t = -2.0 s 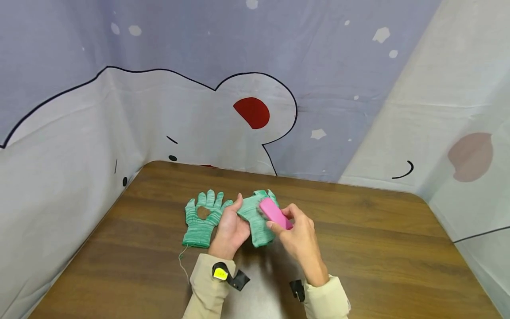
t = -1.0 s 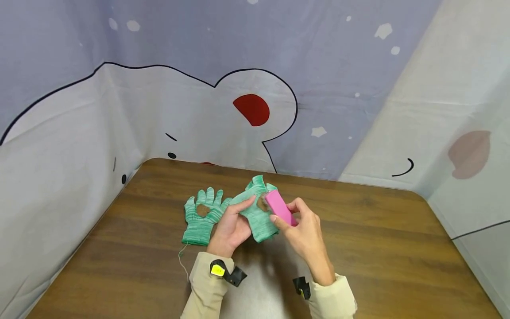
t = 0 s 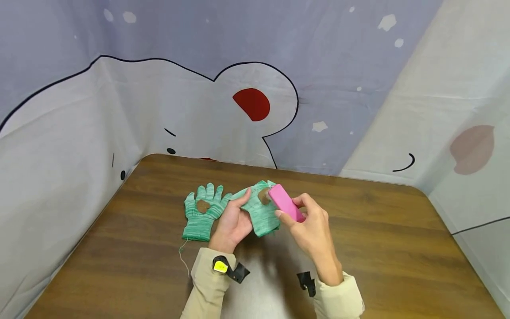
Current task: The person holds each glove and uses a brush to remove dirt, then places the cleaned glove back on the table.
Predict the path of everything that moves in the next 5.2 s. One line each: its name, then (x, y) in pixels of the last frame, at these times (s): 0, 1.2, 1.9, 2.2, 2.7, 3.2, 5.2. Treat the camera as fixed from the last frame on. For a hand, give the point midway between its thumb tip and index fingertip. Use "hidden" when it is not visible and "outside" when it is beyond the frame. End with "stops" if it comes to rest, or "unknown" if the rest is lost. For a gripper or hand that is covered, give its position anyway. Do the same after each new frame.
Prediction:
pink cleaning brush: (287, 205) (286, 207) (294, 208) (298, 209) (304, 211) (331, 215) (313, 215)
green knit glove: (261, 207) (261, 206) (265, 209) (266, 209) (270, 211) (265, 212) (154, 215)
left hand: (256, 186) (251, 185) (255, 186) (256, 187) (259, 189) (256, 190) (156, 200)
right hand: (282, 209) (283, 210) (290, 213) (293, 213) (299, 214) (325, 217) (309, 215)

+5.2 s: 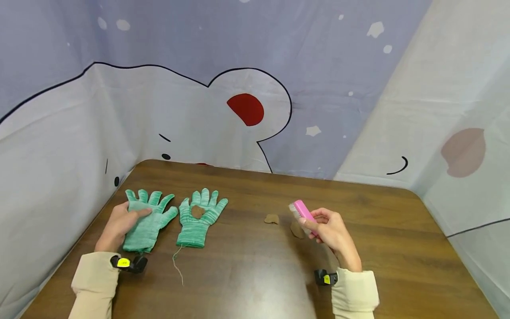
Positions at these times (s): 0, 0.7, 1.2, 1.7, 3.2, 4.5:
pink cleaning brush: (308, 219) (303, 219) (301, 219) (301, 220) (288, 217) (273, 206)
green knit glove with loose thread: (197, 219) (197, 219) (197, 219) (202, 218) (248, 209) (257, 209)
left hand: (150, 205) (185, 213) (195, 216) (198, 214) (243, 200) (262, 193)
right hand: (304, 218) (300, 219) (297, 219) (298, 220) (283, 211) (268, 205)

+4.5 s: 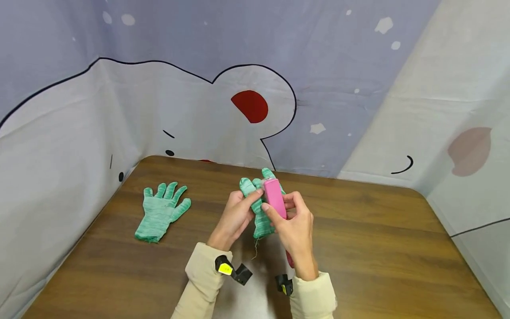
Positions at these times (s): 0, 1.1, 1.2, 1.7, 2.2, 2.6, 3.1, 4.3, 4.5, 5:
pink cleaning brush: (277, 204) (288, 201) (288, 200) (286, 199) (278, 200) (282, 199) (282, 200) (289, 198) (291, 197) (285, 202)
left hand: (265, 191) (262, 193) (261, 192) (262, 193) (257, 190) (252, 187) (262, 190) (256, 185) (258, 187) (263, 191)
right hand: (271, 202) (282, 200) (283, 200) (280, 200) (273, 198) (277, 200) (277, 201) (284, 199) (284, 199) (282, 206)

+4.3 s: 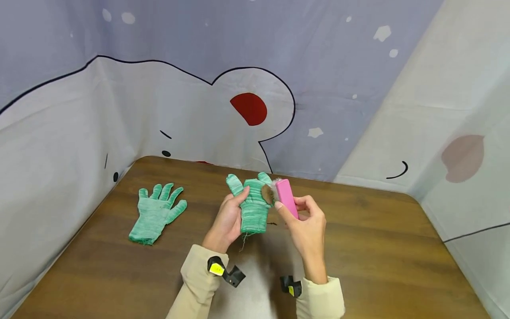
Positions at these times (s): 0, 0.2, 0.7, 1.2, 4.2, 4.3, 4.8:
left hand: (254, 187) (256, 189) (261, 193) (261, 194) (263, 198) (264, 194) (249, 199)

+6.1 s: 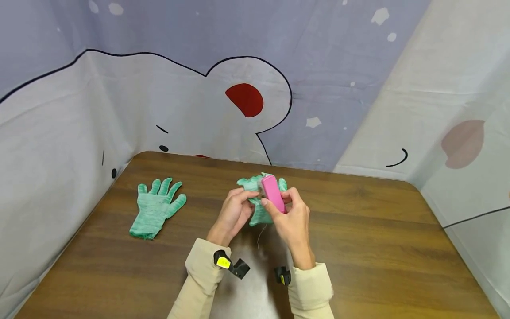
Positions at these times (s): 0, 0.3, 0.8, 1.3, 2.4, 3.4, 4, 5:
left hand: (259, 193) (257, 191) (257, 189) (255, 187) (260, 187) (257, 182) (258, 181) (255, 185)

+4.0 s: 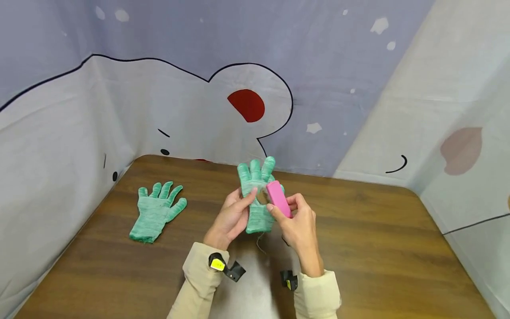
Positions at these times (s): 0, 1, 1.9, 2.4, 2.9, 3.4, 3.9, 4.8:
left hand: (258, 185) (255, 189) (256, 188) (254, 188) (248, 183) (246, 182) (253, 185) (245, 181)

